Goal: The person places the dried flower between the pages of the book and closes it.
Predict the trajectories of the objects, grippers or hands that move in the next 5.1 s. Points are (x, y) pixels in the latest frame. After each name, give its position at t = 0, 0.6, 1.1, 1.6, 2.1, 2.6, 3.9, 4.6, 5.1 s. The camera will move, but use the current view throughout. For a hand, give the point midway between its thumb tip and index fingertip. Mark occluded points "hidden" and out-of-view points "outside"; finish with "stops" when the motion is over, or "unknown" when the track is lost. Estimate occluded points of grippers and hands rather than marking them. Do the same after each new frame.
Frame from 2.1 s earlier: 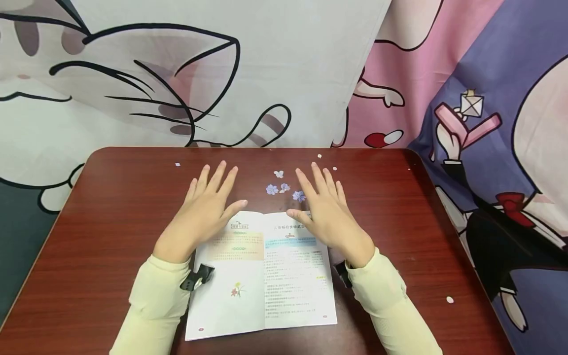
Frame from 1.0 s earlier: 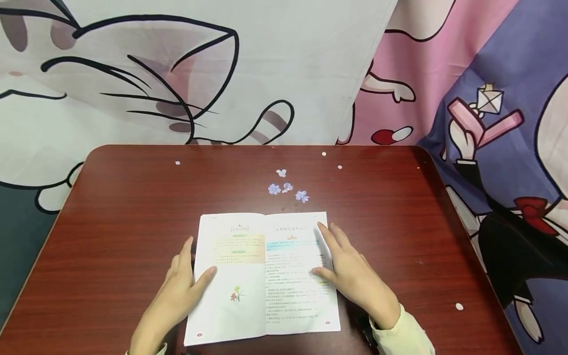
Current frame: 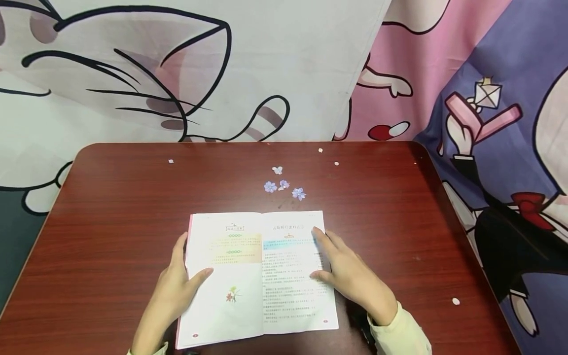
small pale purple dried flower: (278, 171) (278, 171) (278, 171) (275, 171) (276, 171) (286, 164) (286, 250) stops
right hand: (313, 251) (314, 185) (284, 166) (275, 171) (275, 171) (285, 164) (286, 252) (287, 250) (301, 222)

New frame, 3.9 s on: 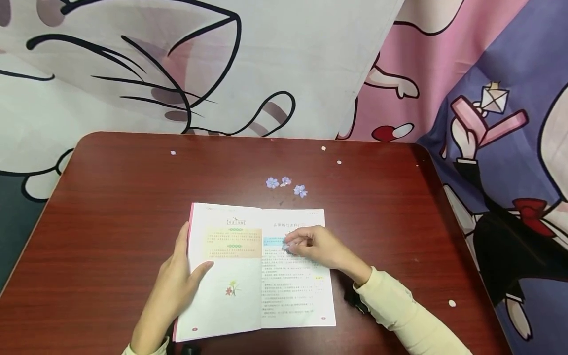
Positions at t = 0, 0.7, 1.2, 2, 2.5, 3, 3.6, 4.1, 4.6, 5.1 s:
left hand: (195, 243) (195, 243) (196, 243) (195, 243) (195, 243) (188, 233) (191, 242) stops
right hand: (287, 249) (287, 247) (302, 220) (309, 213) (321, 213) (266, 213) (269, 202) (280, 166) (274, 179) (273, 185)

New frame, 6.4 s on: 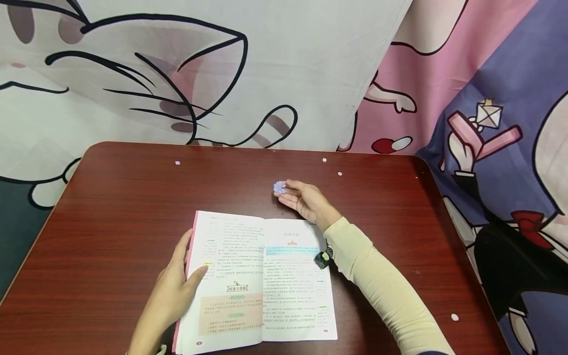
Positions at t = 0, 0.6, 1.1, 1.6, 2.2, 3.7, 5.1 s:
round purple dried flower: (280, 188) (277, 198) (277, 213) (284, 228) (286, 244) (289, 254) (285, 250)
right hand: (284, 182) (285, 187) (285, 200) (290, 213) (289, 229) (291, 247) (299, 229)

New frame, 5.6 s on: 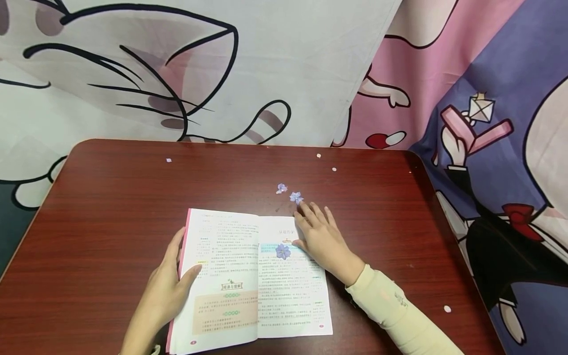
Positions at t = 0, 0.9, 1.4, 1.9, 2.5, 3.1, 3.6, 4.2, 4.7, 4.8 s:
right hand: (294, 229) (316, 205) (291, 197) (252, 215) (249, 219) (265, 204) (296, 174) (307, 168) stops

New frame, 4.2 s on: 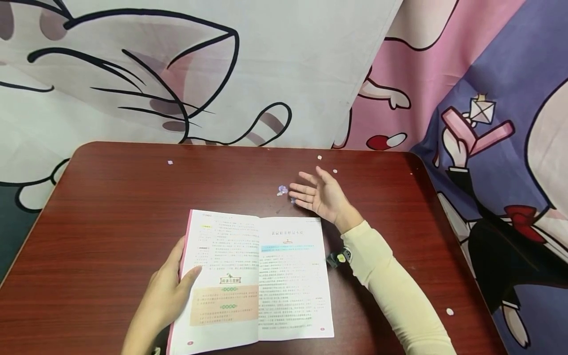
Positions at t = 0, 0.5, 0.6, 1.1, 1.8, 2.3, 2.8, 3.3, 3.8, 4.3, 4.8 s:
purple dried flower with pointed petals: (294, 200) (294, 200) (294, 200) (294, 200) (297, 199) (296, 198) (298, 194) (303, 191) (294, 192) stops
right hand: (308, 170) (309, 172) (306, 173) (299, 183) (297, 198) (299, 198) (300, 195) (304, 189) (305, 186) (296, 192) (298, 195)

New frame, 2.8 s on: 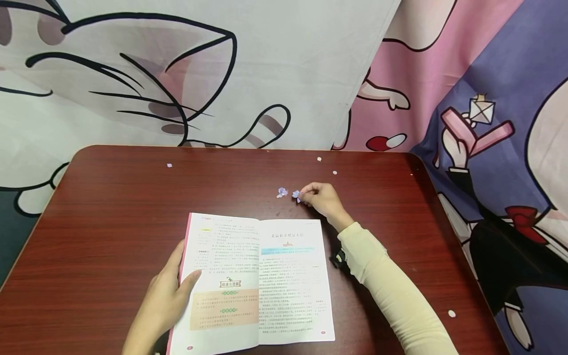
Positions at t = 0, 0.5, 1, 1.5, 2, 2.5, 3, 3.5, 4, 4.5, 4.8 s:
purple dried flower with pointed petals: (297, 196) (303, 192) (293, 194) (294, 193) (294, 195) (299, 196) (302, 199) (297, 207) (291, 220) (289, 235) (288, 245)
right hand: (300, 197) (304, 191) (304, 188) (296, 193) (298, 197) (301, 199) (303, 201) (300, 210) (295, 224) (296, 239) (292, 248)

